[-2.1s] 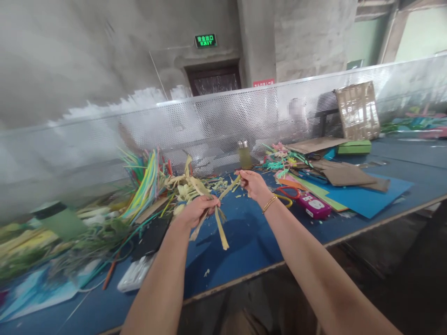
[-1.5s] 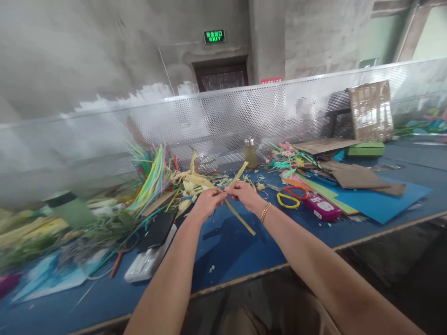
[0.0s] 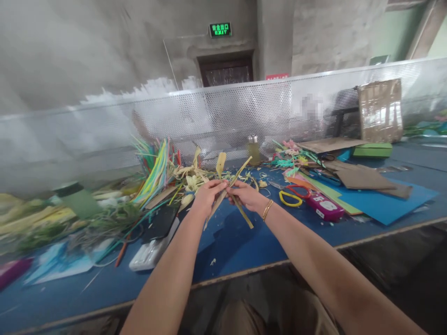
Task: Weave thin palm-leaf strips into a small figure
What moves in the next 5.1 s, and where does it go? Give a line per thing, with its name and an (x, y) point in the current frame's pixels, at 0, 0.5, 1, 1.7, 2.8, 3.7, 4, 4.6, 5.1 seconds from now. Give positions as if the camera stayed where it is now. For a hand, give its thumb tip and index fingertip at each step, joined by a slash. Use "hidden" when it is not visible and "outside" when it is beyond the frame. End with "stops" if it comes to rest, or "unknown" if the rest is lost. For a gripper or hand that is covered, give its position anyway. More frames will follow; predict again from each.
left hand: (228, 184)/(227, 182) (216, 177)/(212, 182) (204, 172)/(202, 175) (208, 176)/(199, 179) (218, 177)/(215, 180) (223, 180)/(223, 177) (229, 183)/(226, 184) (221, 180)/(218, 178) (229, 184)/(226, 182)
right hand: (223, 190)/(227, 189) (229, 189)/(231, 192) (231, 185)/(232, 186) (228, 188)/(233, 193) (228, 188)/(231, 192) (231, 182)/(228, 180) (228, 187)/(227, 184) (232, 183)/(230, 179) (229, 187)/(232, 185)

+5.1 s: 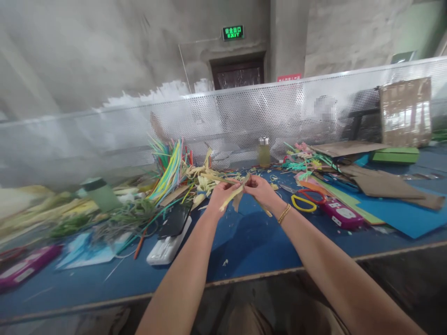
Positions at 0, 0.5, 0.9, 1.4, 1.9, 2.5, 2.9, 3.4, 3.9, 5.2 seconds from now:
woven yellow palm-leaf strips: (242, 187) (239, 187) (242, 188) (242, 187) (242, 186) (244, 182) (245, 184) (240, 185) (257, 178) (261, 175)
left hand: (242, 185)/(239, 183) (241, 185)/(238, 187) (242, 183)/(238, 188) (242, 185)/(238, 188) (241, 184)/(245, 191) (243, 189)/(243, 188) (244, 187)/(243, 194) (239, 188)/(242, 194) (245, 191)/(246, 198) (235, 186)/(236, 189)
right hand: (241, 188)/(244, 186) (242, 191)/(240, 182) (244, 189)/(244, 189) (241, 190)/(244, 189) (243, 185)/(246, 185) (243, 183)/(248, 183) (243, 184)/(247, 185) (243, 187)/(242, 189) (259, 176)/(259, 180) (261, 173)/(262, 179)

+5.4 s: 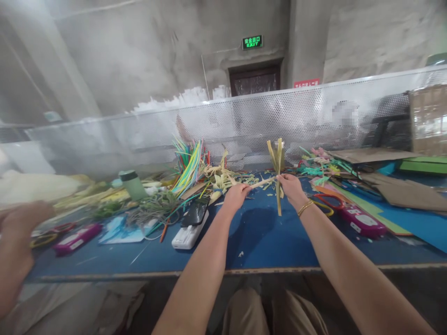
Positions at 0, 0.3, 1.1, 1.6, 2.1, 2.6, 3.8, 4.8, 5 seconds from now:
woven yellow palm-leaf strips: (277, 178) (280, 177) (272, 181) (265, 181) (256, 182) (254, 184) stops
left hand: (252, 188)/(252, 194) (255, 191)/(255, 199) (242, 178)/(242, 188) (262, 191)/(260, 189) (257, 182)/(256, 183) (258, 185)/(255, 184) (259, 188)/(256, 189) (256, 184)/(250, 187) (255, 185)/(252, 188)
right hand: (277, 176)/(278, 181) (278, 176)/(280, 181) (270, 179)/(273, 184) (265, 179)/(265, 182) (258, 186)/(261, 184) (257, 185)/(257, 184) (256, 186)/(258, 193) (255, 189)/(255, 187) (255, 189)/(256, 188)

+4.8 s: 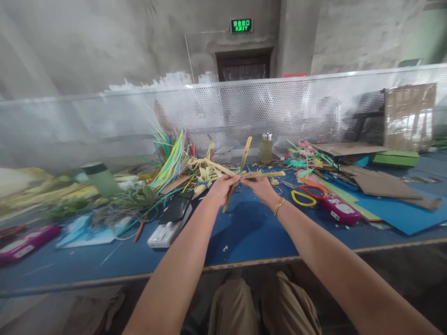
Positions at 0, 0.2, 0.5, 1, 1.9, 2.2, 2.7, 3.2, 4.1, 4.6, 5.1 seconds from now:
woven yellow palm-leaf strips: (239, 177) (239, 177) (239, 181) (246, 171) (242, 173) (244, 173) (240, 173) (244, 174) (242, 173) stops
left hand: (242, 176)/(236, 180) (242, 177)/(238, 180) (242, 181)/(240, 182) (226, 163)/(229, 171) (243, 174)/(241, 175) (245, 177)/(244, 174) (241, 174)/(240, 173) (245, 177)/(249, 177) (244, 176)/(243, 175) stops
right hand: (241, 181)/(242, 180) (241, 182)/(242, 181) (240, 182)/(240, 183) (247, 172)/(249, 172) (244, 176)/(243, 176) (244, 176)/(245, 177) (244, 174)/(244, 176) (247, 172)/(246, 177) (245, 175)/(246, 173) (243, 177)/(243, 177) (242, 177)/(242, 171)

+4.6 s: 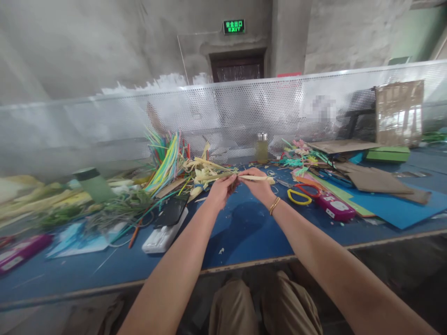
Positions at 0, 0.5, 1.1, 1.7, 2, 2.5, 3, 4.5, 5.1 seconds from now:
right hand: (239, 178)/(238, 178) (237, 178)/(237, 172) (241, 177)/(238, 176) (242, 176)/(242, 180) (240, 177)/(240, 181) (239, 178)/(243, 170) (240, 176)/(239, 175) (242, 174)/(243, 178) (242, 173)/(247, 181)

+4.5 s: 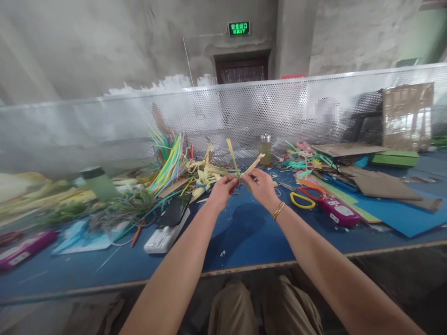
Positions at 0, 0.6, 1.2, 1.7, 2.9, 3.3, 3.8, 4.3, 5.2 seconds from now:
woven yellow palm-leaf strips: (240, 178) (241, 177) (244, 178) (242, 177) (242, 177) (242, 176) (231, 174) stops
left hand: (240, 180)/(236, 181) (241, 181)/(238, 180) (246, 185)/(241, 178) (244, 181)/(241, 179) (244, 184)/(240, 183) (243, 182)/(239, 178) (232, 177)/(228, 174) (233, 177)/(227, 176) (236, 177)/(233, 174)
right hand: (245, 176)/(245, 180) (245, 175)/(249, 183) (244, 177)/(248, 181) (242, 178)/(247, 182) (242, 177)/(244, 178) (245, 173)/(248, 175) (236, 184)/(236, 187) (239, 183)/(234, 184) (242, 177)/(243, 182)

